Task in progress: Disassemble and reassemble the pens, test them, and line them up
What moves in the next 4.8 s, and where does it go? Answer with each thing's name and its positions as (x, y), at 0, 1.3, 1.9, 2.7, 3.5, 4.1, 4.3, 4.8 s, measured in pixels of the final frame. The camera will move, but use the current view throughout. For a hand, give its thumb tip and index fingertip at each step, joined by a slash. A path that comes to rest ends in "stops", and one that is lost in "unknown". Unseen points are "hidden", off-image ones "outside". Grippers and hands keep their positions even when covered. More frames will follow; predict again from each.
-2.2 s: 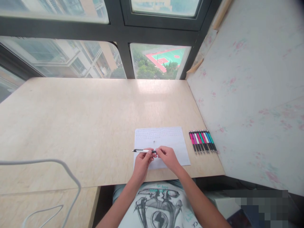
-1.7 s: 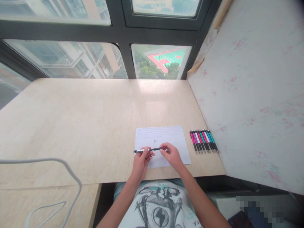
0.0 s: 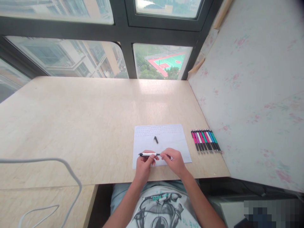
slim black pen tube: (159, 155) (161, 156) (159, 154) (158, 153) (171, 144) (159, 139) stops
left hand: (154, 154)/(154, 155) (153, 155)/(153, 155) (151, 153)/(152, 153) (151, 153)/(152, 152) (148, 152)/(149, 151) (148, 152)/(149, 151) (149, 153)/(150, 151) (150, 153)/(151, 152)
right hand: (161, 153)/(160, 159) (161, 157)/(160, 160) (163, 153)/(161, 156) (163, 151)/(162, 159) (174, 146)/(174, 145) (163, 142)/(162, 143) (162, 148)/(159, 151) (164, 152)/(163, 153)

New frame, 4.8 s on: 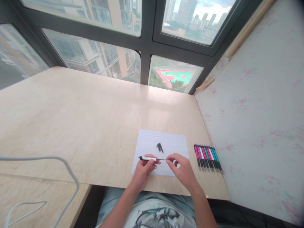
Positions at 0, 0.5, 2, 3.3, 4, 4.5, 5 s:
white pen barrel with black clicker: (147, 158) (147, 159) (152, 158) (151, 158) (152, 156) (154, 157) (151, 155)
thin pen refill: (162, 160) (161, 160) (163, 163) (164, 149) stops
small white pen insert: hidden hidden hidden hidden hidden (162, 161) (176, 160)
right hand: (169, 160)/(166, 161) (164, 162)/(162, 164) (168, 164)/(166, 165) (167, 157)/(165, 160) (165, 156)/(160, 162) (163, 158)/(160, 160) (171, 156)/(169, 155)

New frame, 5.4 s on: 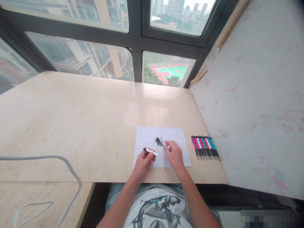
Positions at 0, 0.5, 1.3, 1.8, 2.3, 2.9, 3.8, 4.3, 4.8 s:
white pen barrel with black clicker: (151, 151) (156, 151) (170, 144) (169, 143) (169, 143) (169, 143) (169, 143) (169, 143) (153, 155)
left hand: (153, 153)/(154, 152) (159, 153)/(158, 152) (154, 153)/(154, 154) (155, 155)/(155, 157) (160, 165)/(157, 173) (159, 165)/(156, 174) (158, 162)/(156, 171) (158, 165)/(160, 164) (156, 160)/(157, 158)
right hand: (166, 146)/(164, 143) (162, 153)/(160, 154) (175, 150)/(172, 152) (173, 153)/(173, 160) (161, 164)/(163, 174) (161, 164)/(163, 174) (173, 154)/(173, 162) (172, 149)/(173, 151) (159, 161)/(158, 162)

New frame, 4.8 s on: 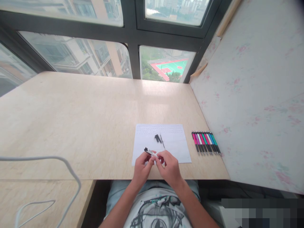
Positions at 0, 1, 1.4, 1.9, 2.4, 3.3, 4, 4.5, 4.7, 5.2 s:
white pen barrel with black clicker: (151, 153) (147, 148) (147, 148) (149, 149) (149, 149) (142, 147) (141, 145) (142, 146) (143, 146) (146, 147)
thin pen refill: (162, 141) (162, 141) (162, 141) (162, 141) (162, 142) (162, 141) (159, 149) (159, 150) stops
small white pen insert: hidden (164, 142) (159, 152) (157, 153) hidden hidden hidden hidden hidden hidden
left hand: (155, 157)/(156, 155) (150, 149)/(152, 150) (150, 149)/(151, 148) (153, 151)/(154, 150) (151, 150)/(152, 150) (144, 148)/(144, 149) (142, 146)/(143, 147) (144, 145)/(146, 147) (146, 147)/(147, 147) (150, 149)/(152, 148)
right hand: (157, 158)/(156, 159) (164, 142)/(162, 143) (159, 152)/(157, 152) (158, 153)/(157, 154) (163, 150)/(165, 149) (166, 146)/(166, 148) (167, 153)/(164, 152) (169, 154)/(165, 154) (168, 155)/(164, 155) (166, 154)/(163, 156)

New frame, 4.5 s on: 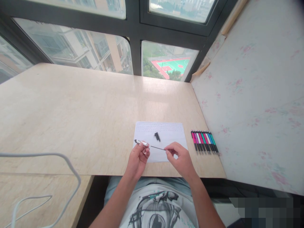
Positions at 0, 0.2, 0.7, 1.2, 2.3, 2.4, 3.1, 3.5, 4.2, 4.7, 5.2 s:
white pen barrel with black clicker: (142, 143) (143, 143) (146, 144) (147, 145) (149, 146) (147, 145) (146, 145) (146, 145) (146, 145) (146, 145) (148, 146)
small metal pen spring: hidden hidden hidden hidden hidden hidden hidden (164, 142) (166, 150) stops
left hand: (144, 143)/(145, 144) (145, 144)/(147, 144) (150, 146)/(151, 145) (151, 146)/(151, 145) (152, 147)/(153, 146) (150, 146)/(151, 145) (149, 146)/(149, 144) (148, 146)/(149, 145) (149, 146)/(150, 145) (150, 147)/(150, 145) (152, 148)/(152, 146)
right hand: (168, 152)/(165, 152) (167, 152)/(163, 152) (165, 152)/(162, 153) (165, 152)/(163, 156) (160, 151)/(160, 156) (164, 149)/(160, 153) (162, 141)/(159, 137) (165, 143)/(164, 144) (169, 151)/(169, 153) (170, 152)/(169, 154) (167, 153)/(166, 154)

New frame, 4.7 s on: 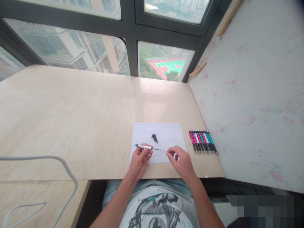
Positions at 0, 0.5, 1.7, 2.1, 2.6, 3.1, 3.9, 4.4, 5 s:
slim black pen tube: (156, 138) (156, 138) (157, 136) (157, 136) (161, 134) (163, 138) (170, 148) (167, 148) (162, 150)
right hand: (169, 153)/(168, 155) (166, 154)/(165, 156) (158, 142)/(159, 138) (159, 141)/(160, 140) (164, 138)/(163, 138) (165, 144)/(163, 140) (173, 149)/(173, 148) (171, 151)/(170, 149) (165, 152)/(163, 150)

